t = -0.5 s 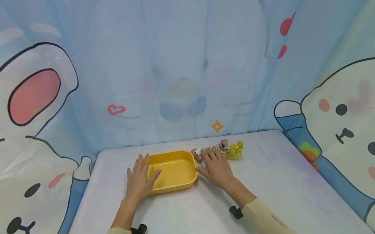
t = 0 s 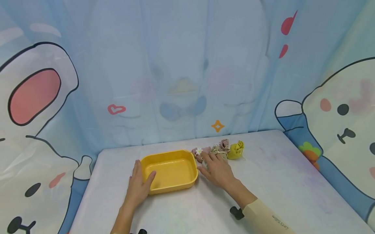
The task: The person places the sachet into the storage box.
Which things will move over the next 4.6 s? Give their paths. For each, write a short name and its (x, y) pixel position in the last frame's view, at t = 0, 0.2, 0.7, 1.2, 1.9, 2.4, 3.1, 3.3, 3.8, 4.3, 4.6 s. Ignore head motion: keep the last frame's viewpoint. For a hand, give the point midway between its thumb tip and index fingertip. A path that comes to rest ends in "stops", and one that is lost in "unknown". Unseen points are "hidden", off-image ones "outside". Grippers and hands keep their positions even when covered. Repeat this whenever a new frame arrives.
white cloth sachet: hidden hidden (205, 168) (204, 157) (198, 147) (180, 155) (163, 159) (161, 160) (157, 163) (152, 164) (151, 165)
right hand: (209, 159) (211, 160) (213, 161) (213, 153) (208, 144) (190, 151) (173, 156) (171, 157) (167, 158) (163, 159) (162, 160)

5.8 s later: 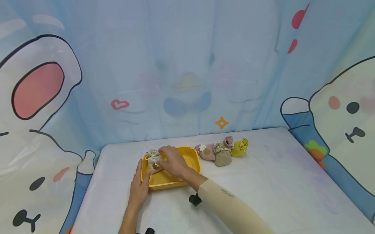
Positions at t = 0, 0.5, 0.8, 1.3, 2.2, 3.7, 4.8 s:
pink sachet with white flower: (206, 151) (206, 151) (206, 151) hidden hidden (198, 145) (191, 134)
right hand: (169, 155) (180, 146) (187, 141) (197, 139) (206, 142) (209, 145) (199, 135)

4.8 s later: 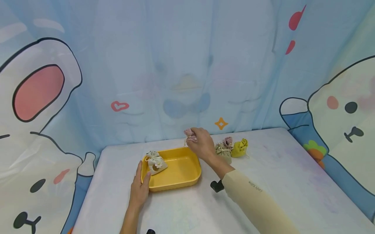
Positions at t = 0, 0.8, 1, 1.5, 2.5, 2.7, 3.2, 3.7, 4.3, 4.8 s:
pink sachet with white flower: (190, 135) (176, 144) (175, 147) (172, 153) (169, 158) (168, 157) (168, 156) (168, 157) (171, 162) (171, 162)
right hand: (199, 136) (185, 143) (183, 146) (181, 151) (179, 157) (179, 156) (178, 154) (178, 153) (182, 150) (185, 149)

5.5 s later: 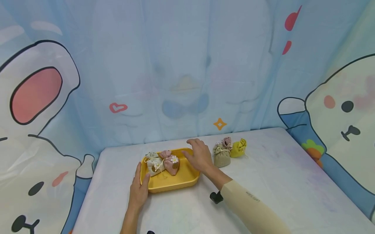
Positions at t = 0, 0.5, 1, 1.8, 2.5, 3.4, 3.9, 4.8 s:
khaki burlap sachet: (221, 157) (221, 157) (221, 157) hidden hidden (220, 153) (216, 150) (198, 146)
right hand: (195, 146) (202, 144) (210, 142) (217, 144) (224, 148) (223, 151) (221, 148) (208, 141)

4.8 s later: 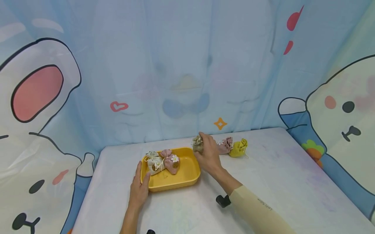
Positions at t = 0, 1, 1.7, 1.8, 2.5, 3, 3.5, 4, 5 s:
khaki burlap sachet: (199, 145) (179, 157) (165, 171) (164, 172) (163, 173) (163, 173) (164, 174) stops
right hand: (208, 141) (189, 153) (173, 167) (173, 168) (172, 171) (172, 171) (173, 169) (182, 152) (203, 145)

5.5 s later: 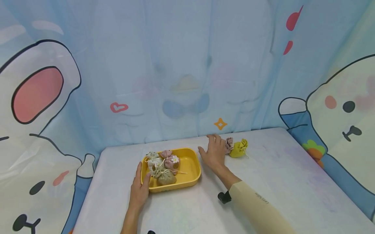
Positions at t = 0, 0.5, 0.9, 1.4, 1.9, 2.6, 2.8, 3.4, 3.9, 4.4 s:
pink sachet with white flower: (229, 146) hidden hidden hidden hidden (214, 150) (213, 150) (210, 151) (203, 147) (201, 144)
right hand: (214, 141) (222, 138) (225, 138) (229, 140) (227, 144) (227, 147) (225, 147) (221, 145) (216, 141) (213, 139)

